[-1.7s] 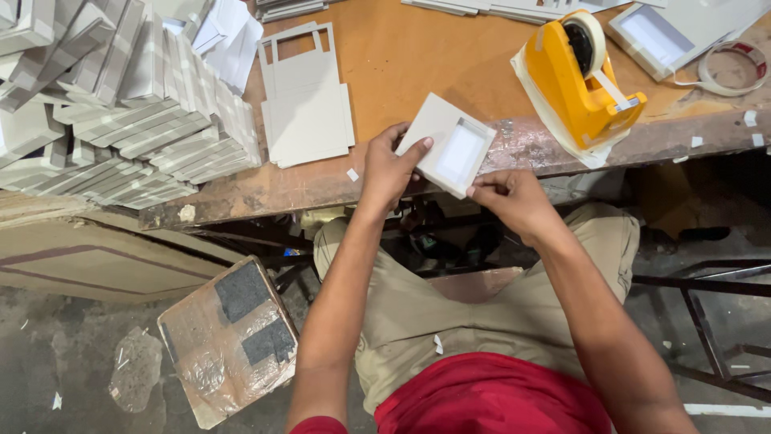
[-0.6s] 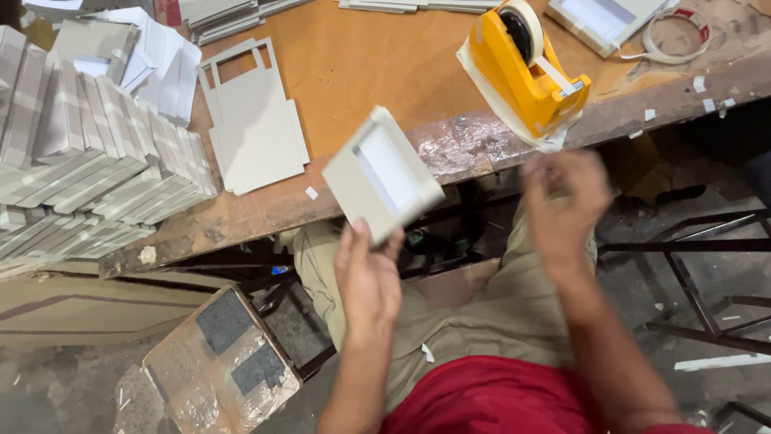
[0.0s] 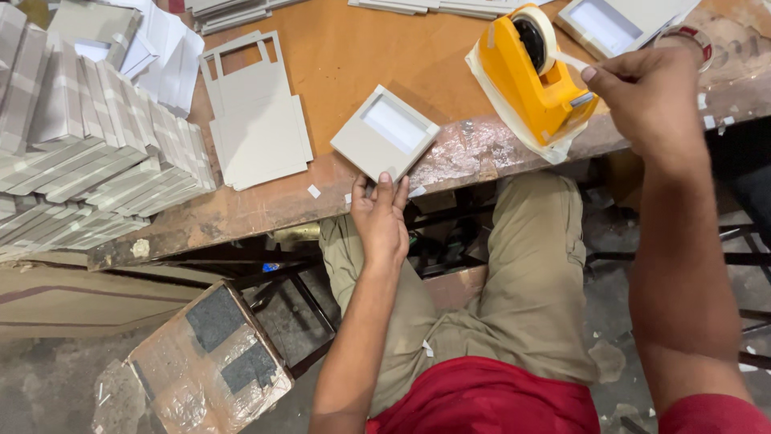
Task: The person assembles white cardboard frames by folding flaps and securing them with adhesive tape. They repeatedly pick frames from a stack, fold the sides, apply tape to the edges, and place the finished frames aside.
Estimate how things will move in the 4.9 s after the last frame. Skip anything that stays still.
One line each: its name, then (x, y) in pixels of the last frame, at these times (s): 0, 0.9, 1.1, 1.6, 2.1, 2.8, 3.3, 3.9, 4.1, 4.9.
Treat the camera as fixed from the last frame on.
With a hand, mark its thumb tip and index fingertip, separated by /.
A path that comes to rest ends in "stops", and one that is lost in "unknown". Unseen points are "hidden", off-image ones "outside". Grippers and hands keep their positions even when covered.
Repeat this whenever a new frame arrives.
folded white cardboard frame box: (384, 134) (390, 135) (389, 135) (393, 130) (393, 131) (427, 182) (363, 143) (380, 132) stops
left hand: (383, 176)/(374, 166) (412, 185)/(352, 116) (420, 173)/(353, 110) (420, 169)/(361, 109) (422, 174)/(363, 108) (438, 233)/(365, 150) (400, 153)/(342, 142) (393, 172)/(361, 150) (390, 176)/(358, 150) (402, 176)/(374, 142)
right hand: (588, 73)/(598, 75) (465, 189)/(480, 172) (442, 155)/(456, 135) (427, 149)/(447, 134) (421, 154)/(443, 141) (455, 210)/(464, 191) (559, 90)/(571, 74) (581, 85)/(586, 90) (581, 100)/(601, 94) (434, 168)/(434, 163)

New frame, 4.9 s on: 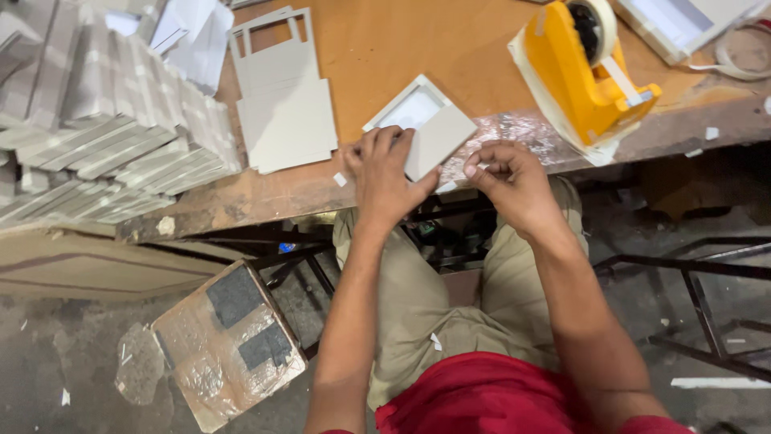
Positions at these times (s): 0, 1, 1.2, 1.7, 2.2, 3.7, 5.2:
folded white cardboard frame box: (419, 128) (409, 145) (433, 160) (384, 131) (383, 139) (440, 132) (483, 163)
left hand: (436, 173)/(411, 135) (428, 199)/(400, 154) (447, 229)/(418, 172) (426, 163)/(400, 134) (395, 182)/(369, 154) (458, 179)/(451, 168) (486, 205)/(441, 134)
right hand: (471, 167)/(472, 162) (448, 180)/(448, 172) (466, 204)/(473, 184) (634, 84)/(647, 76) (646, 106)/(672, 99) (466, 157)/(498, 169) (493, 185)/(498, 171)

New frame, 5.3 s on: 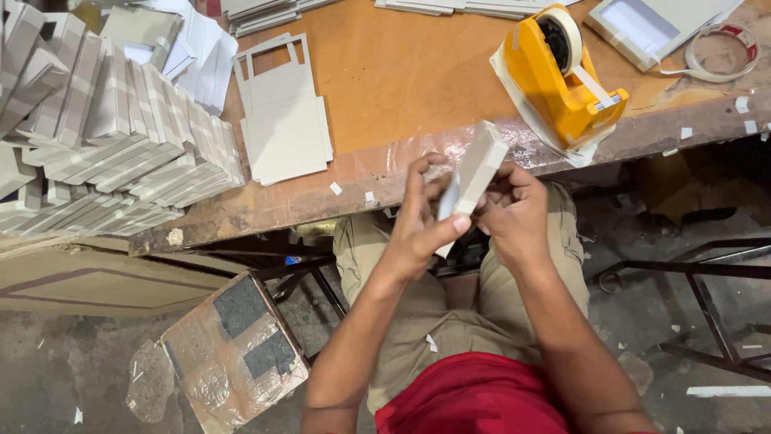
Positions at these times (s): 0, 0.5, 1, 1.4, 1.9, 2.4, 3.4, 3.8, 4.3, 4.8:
folded white cardboard frame box: (473, 178) (400, 131) (410, 123) stops
left hand: (465, 225)/(439, 157) (414, 159)/(396, 155) (415, 172)/(405, 158) (416, 171)/(405, 158) (415, 172)/(403, 158) (416, 173)/(406, 160) (594, 103)/(593, 95) (588, 110)/(586, 98) (480, 111)/(470, 34) (411, 170)/(376, 99)
right hand: (473, 195)/(481, 180) (534, 154)/(553, 150) (614, 91)/(626, 85) (609, 74)/(615, 84) (621, 115)/(656, 102) (625, 121)/(651, 111) (617, 132)/(651, 125) (656, 149)/(674, 147) (535, 206)/(552, 204) (432, 155)/(450, 143)

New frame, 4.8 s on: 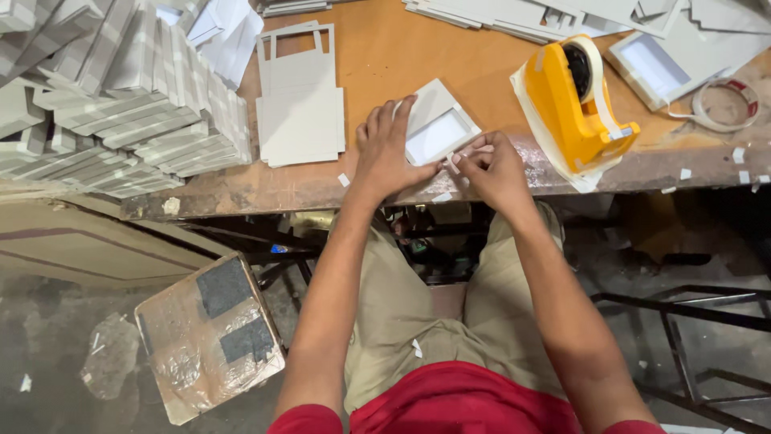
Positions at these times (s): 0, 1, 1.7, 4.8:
left hand: (434, 169)/(411, 93) (437, 175)/(415, 100) (441, 179)/(395, 107) unknown
right hand: (457, 156)/(476, 146) (454, 152)/(477, 144) (461, 171)/(464, 163) (426, 246)/(431, 235)

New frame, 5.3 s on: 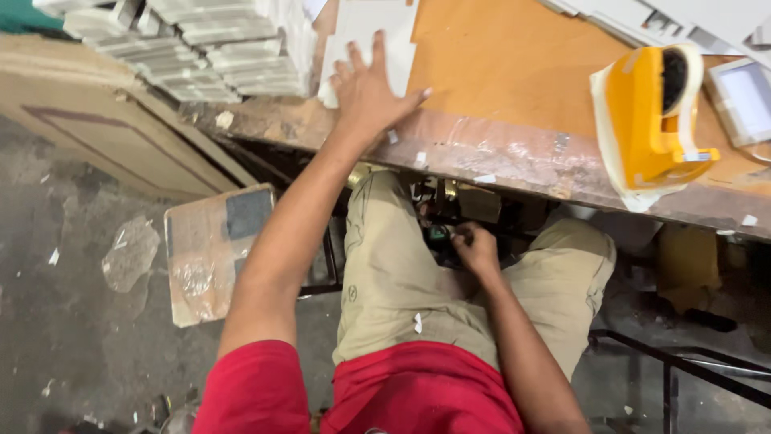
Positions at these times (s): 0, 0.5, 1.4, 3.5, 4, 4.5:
white cardboard blank with window: (371, 36) (374, 30) (483, 88) hidden hidden (526, 82)
left hand: (427, 84)/(382, 27) (395, 65)/(360, 30) (425, 99)/(427, 83) unknown
right hand: (455, 235)/(459, 228) (455, 237)/(461, 229) (462, 234)/(469, 226) outside outside (492, 152)/(525, 117)

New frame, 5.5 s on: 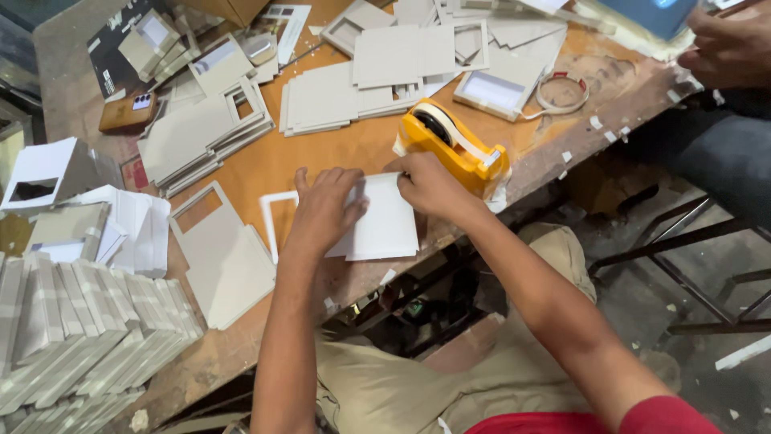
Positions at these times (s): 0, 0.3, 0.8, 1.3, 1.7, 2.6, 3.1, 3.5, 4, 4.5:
white cardboard blank with window: (349, 219) (319, 196) (316, 213) (315, 212) (318, 209) (351, 218) (352, 216) (354, 216) (383, 247) (384, 258)
left hand: (359, 200)/(357, 174) (313, 176)/(320, 159) (326, 184)/(327, 173) (327, 187)/(327, 173) (347, 189)/(336, 181) (373, 212)/(375, 196) (373, 213)/(376, 195) (371, 211)/(373, 194) (349, 210)/(352, 206) (364, 192)/(365, 187)
right hand: (401, 179)/(385, 172) (473, 140)/(482, 135) (500, 136)/(509, 134) (518, 145)/(532, 130) (583, 181)/(594, 172) (435, 173)/(425, 150) (423, 179)/(417, 158) (417, 179)/(432, 155) (393, 183)/(390, 172) (386, 192)/(383, 184)

